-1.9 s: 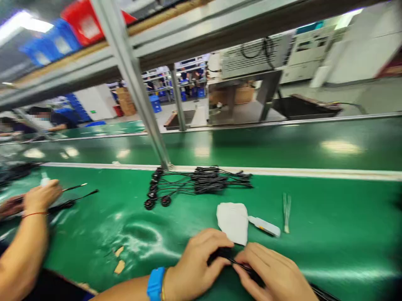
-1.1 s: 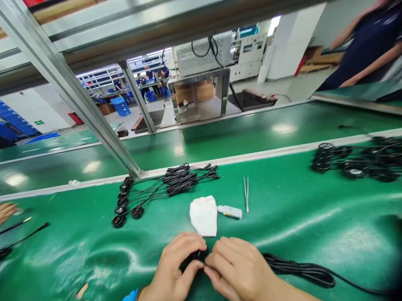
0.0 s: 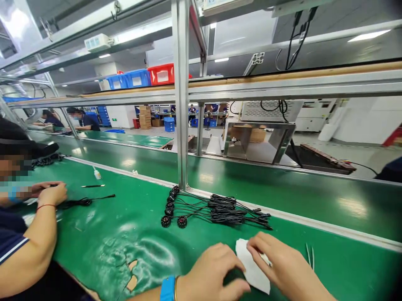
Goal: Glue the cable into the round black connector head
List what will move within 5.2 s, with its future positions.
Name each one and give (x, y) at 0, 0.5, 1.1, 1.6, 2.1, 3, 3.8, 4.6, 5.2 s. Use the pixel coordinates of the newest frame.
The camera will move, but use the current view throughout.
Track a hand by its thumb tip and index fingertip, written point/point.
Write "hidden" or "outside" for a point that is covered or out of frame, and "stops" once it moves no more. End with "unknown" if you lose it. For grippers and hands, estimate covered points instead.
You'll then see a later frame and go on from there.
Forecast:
black cable with round connector head: (166, 221) (165, 221) (157, 212) (230, 274) (236, 272) (242, 279) (246, 289) stops
left hand: (245, 283)/(243, 271) (170, 211)/(164, 210) (163, 213)/(162, 204) (233, 286)/(240, 274) (249, 287)/(244, 263) (252, 281)/(252, 268) (255, 282)/(260, 274) (252, 281)/(256, 271) (262, 292)/(259, 278)
right hand: (252, 246)/(251, 250) (228, 216)/(226, 219) (238, 222)/(232, 224) outside (259, 300)/(252, 286) (274, 297)/outside outside (274, 296)/outside (268, 299)/outside

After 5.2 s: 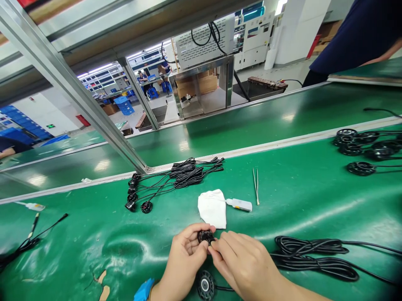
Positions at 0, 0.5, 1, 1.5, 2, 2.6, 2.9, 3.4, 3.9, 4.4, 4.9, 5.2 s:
left hand: (213, 240)/(212, 227) (210, 243)/(208, 238) (210, 247)/(213, 227) (211, 245)/(212, 224) (207, 243)/(209, 224) (209, 244)/(211, 224) stops
right hand: (216, 245)/(218, 255) (216, 248)/(213, 250) (221, 243)/(222, 255) (219, 243)/(218, 253) (218, 241)/(216, 247) (220, 241)/(218, 250) (218, 243)/(218, 254) (219, 243)/(219, 255) (218, 242)/(219, 253) (217, 240)/(220, 249) (219, 239)/(217, 245) (218, 241)/(219, 251)

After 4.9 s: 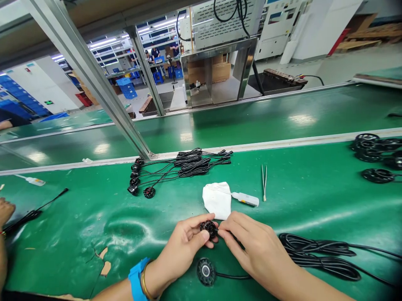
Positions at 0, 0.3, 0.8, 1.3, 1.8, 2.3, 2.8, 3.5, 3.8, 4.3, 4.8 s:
black cable with round connector head: (209, 229) (209, 230) (209, 227) (208, 229) (209, 229) (205, 232) (206, 230) (207, 232) (209, 232) (209, 234) (202, 225)
small white glue bottle: (247, 199) (247, 199) (247, 199) (247, 199) (247, 199) (247, 199) (247, 199) (247, 199) (247, 199) (257, 187) (253, 192)
left hand: (215, 231)/(216, 215) (217, 233)/(218, 216) (212, 229)/(216, 213) (214, 230)/(218, 214) (214, 233)/(215, 216) (217, 240)/(215, 225) (200, 227)/(210, 218) (215, 237)/(215, 222) (216, 238)/(214, 224) (219, 244)/(215, 228) (210, 230)/(209, 220)
right hand: (225, 229)/(223, 235) (225, 232)/(224, 241) (228, 231)/(220, 232) (226, 232)/(223, 238) (226, 233)/(221, 237) (222, 238)/(218, 241) (221, 230)/(219, 234) (220, 236)/(217, 240) (232, 215)/(231, 209) (247, 185)/(243, 184) (241, 193)/(242, 187)

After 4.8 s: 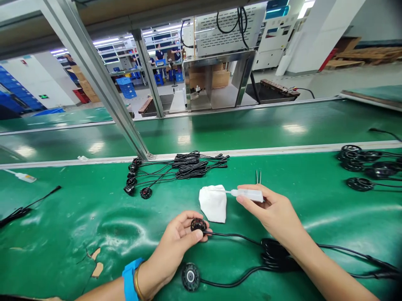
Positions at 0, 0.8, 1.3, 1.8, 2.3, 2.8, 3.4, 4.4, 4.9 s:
small white glue bottle: (248, 195) (252, 198) (255, 221) (251, 227) (252, 233) (254, 241) (255, 244) (255, 247) (255, 247)
right hand: (237, 196)/(237, 190) (240, 199)/(239, 194) (242, 221)/(240, 219) (240, 227)/(237, 222) (240, 234)/(237, 225) (242, 238)/(237, 230) (241, 240)/(237, 232) stops

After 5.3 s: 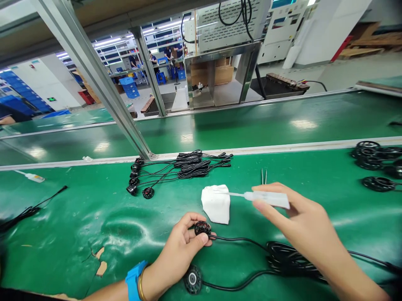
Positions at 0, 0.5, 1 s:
small white glue bottle: (269, 199) (247, 203) (246, 203)
right hand: (253, 201)/(254, 195) (241, 200)/(243, 199) (228, 235)/(224, 230)

